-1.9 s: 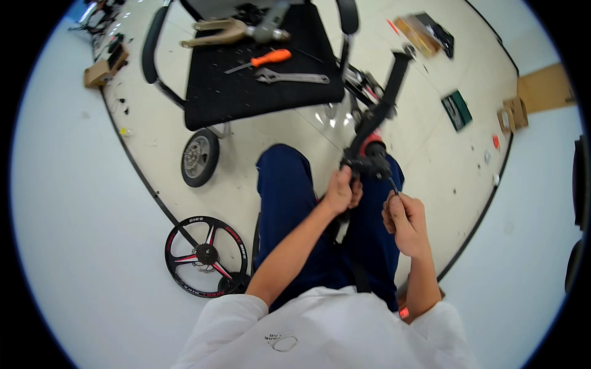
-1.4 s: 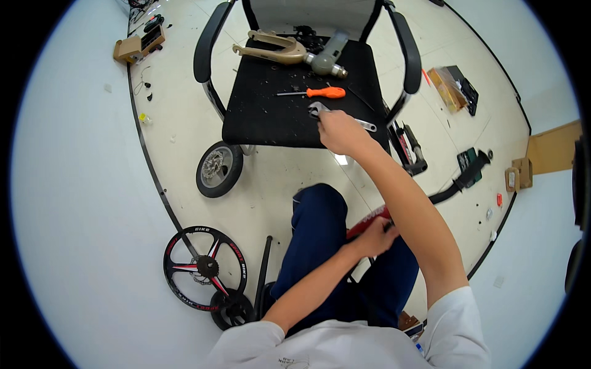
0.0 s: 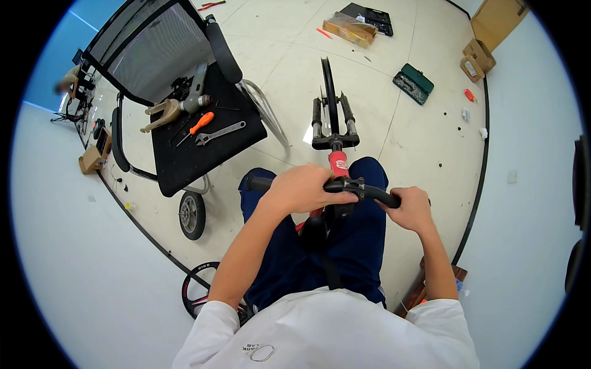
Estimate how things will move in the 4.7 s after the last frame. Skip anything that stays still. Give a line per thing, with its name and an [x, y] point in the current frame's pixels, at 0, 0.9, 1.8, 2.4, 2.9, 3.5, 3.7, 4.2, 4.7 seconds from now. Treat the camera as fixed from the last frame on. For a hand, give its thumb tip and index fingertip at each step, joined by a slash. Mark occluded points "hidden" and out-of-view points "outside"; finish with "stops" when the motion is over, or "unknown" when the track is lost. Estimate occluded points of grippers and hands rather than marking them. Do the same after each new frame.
red balance bike: [331, 183] [319, 179] [329, 198] [326, 197] [316, 191] [320, 167] [326, 157] [338, 153] [345, 153]
left hand: [352, 201]/[318, 195] [258, 195]/[252, 189] [345, 192]/[338, 179] [338, 191]/[334, 181] [297, 194]/[292, 181] [319, 222]/[293, 197] [322, 224]/[294, 200] [326, 223]/[299, 199] [328, 222]/[302, 198]
right hand: [380, 202]/[394, 205] [364, 198]/[377, 198] [387, 210]/[399, 217] [374, 209]/[388, 218] [356, 210]/[370, 219] [356, 171]/[371, 182] [362, 167]/[375, 174] [360, 175]/[369, 190] [380, 175]/[388, 189]

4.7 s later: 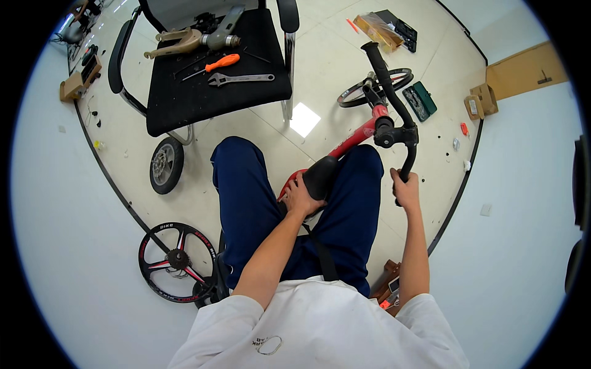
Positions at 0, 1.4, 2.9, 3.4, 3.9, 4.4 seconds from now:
red balance bike: [354, 140] [387, 101] [405, 141] [396, 141] stops
left hand: [322, 203]/[300, 173] [322, 194]/[311, 192] [293, 222]/[286, 220] [306, 227]/[298, 227] [309, 220]/[301, 222] [314, 187]/[311, 191]
right hand: [391, 169]/[395, 184] [428, 116]/[430, 127] [414, 180]/[412, 186] [408, 182]/[405, 186] [400, 189]/[400, 195] [377, 193]/[375, 195]

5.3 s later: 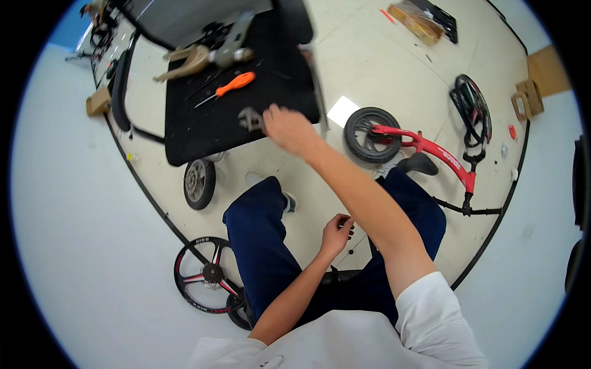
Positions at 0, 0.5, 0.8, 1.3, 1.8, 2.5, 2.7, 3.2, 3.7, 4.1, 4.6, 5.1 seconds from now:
silver adjustable wrench: [261, 121] [410, 160] [390, 135] [383, 141] [384, 141] [381, 143] [379, 145] [370, 140] [367, 138] [367, 139] [368, 138] [364, 135]
left hand: [351, 217]/[351, 218] [370, 164]/[367, 168] [370, 138]/[367, 132] [371, 135]/[373, 128] [355, 138]/[340, 137] [358, 140]/[344, 142] [357, 139]/[343, 141] [358, 134]/[347, 135] [357, 135]/[349, 141] [352, 137]/[349, 149] [371, 143]/[361, 147] [365, 141]/[357, 142]
right hand: [271, 126]/[272, 121] [407, 163]/[413, 160] [390, 140]/[395, 136] [380, 141]/[385, 146] [379, 142]/[385, 153] [377, 143]/[379, 156] [376, 142]/[377, 155] [372, 132]/[369, 141] [371, 131]/[364, 139] [371, 132]/[363, 140] [385, 135]/[391, 132] [380, 136]/[391, 130]

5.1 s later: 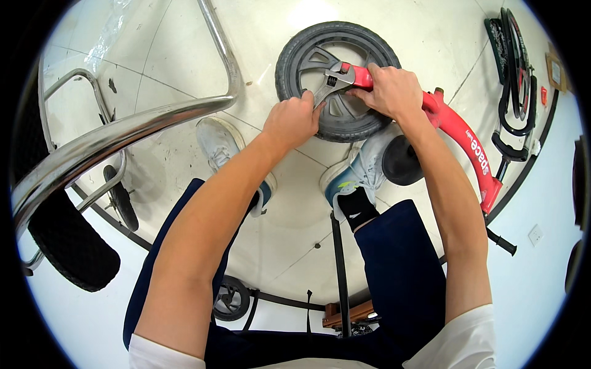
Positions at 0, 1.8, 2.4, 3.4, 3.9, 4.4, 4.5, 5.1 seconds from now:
red balance bike: [449, 121] [442, 127] [440, 126] stops
silver adjustable wrench: [319, 96] [280, 86] [304, 121] [292, 116] [314, 118] [349, 123] [346, 124] [332, 126]
left hand: [321, 106]/[304, 109] [294, 93]/[269, 94] [304, 103]/[308, 136] [295, 99]/[300, 131] [311, 111]/[319, 145] [336, 119]/[332, 137] [327, 100]/[324, 113] [242, 79]/[271, 63]
right hand: [352, 93]/[377, 80] [341, 107]/[365, 94] [354, 98]/[360, 79] [334, 91]/[338, 83] [357, 94]/[361, 93] [351, 116]/[346, 127] [350, 115]/[345, 126] [339, 106]/[332, 114]

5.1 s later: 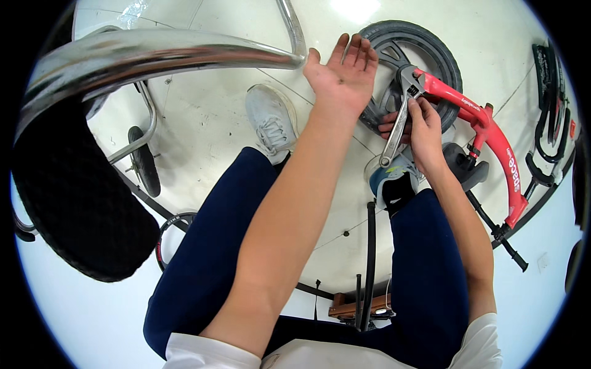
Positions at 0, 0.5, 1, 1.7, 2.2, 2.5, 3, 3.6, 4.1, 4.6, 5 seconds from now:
silver adjustable wrench: [401, 115] [409, 112] [405, 117] [428, 112] [435, 111] [444, 98] [449, 85] [446, 86] [447, 89] [447, 84] [443, 81]
left hand: [314, 50]/[349, 39] [326, 42]/[367, 36] [399, 64]/[397, 64] [392, 113]/[387, 96] [383, 112]/[380, 89] [382, 114]/[379, 91] [385, 112]/[380, 89] [428, 96]/[430, 69] [431, 98]/[420, 60] [414, 98]/[409, 62] [404, 95]/[413, 66]
right hand: [412, 98]/[401, 104] [415, 94]/[407, 100] [411, 103]/[404, 106] [422, 94]/[423, 115] [424, 95]/[433, 118] [431, 91]/[450, 113] [438, 84]/[457, 88] [436, 84]/[456, 83] [481, 80]/[478, 100] [492, 58]/[485, 71] [476, 48]/[481, 65]

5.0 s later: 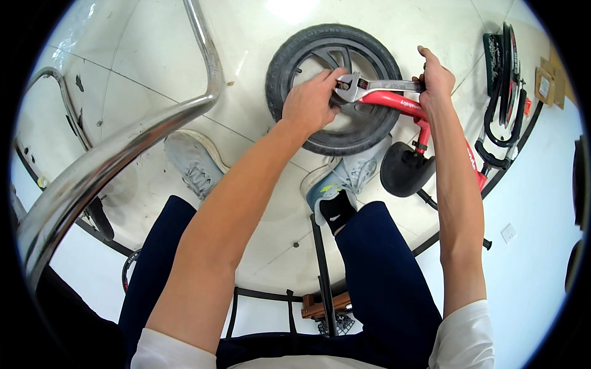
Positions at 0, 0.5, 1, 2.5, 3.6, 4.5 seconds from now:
silver adjustable wrench: [380, 86] [366, 64] [315, 75] [384, 120] [319, 107] [359, 48]
left hand: [336, 108]/[345, 76] [332, 115]/[335, 79] [288, 132]/[287, 111] [304, 128]/[291, 117] [200, 141]/[216, 139] unknown
right hand: [419, 47]/[423, 64] outside/[373, 12] [234, 49]/[244, 44] [405, 168]/[411, 149] [272, 146]/[267, 138] [350, 5]/[352, 1]

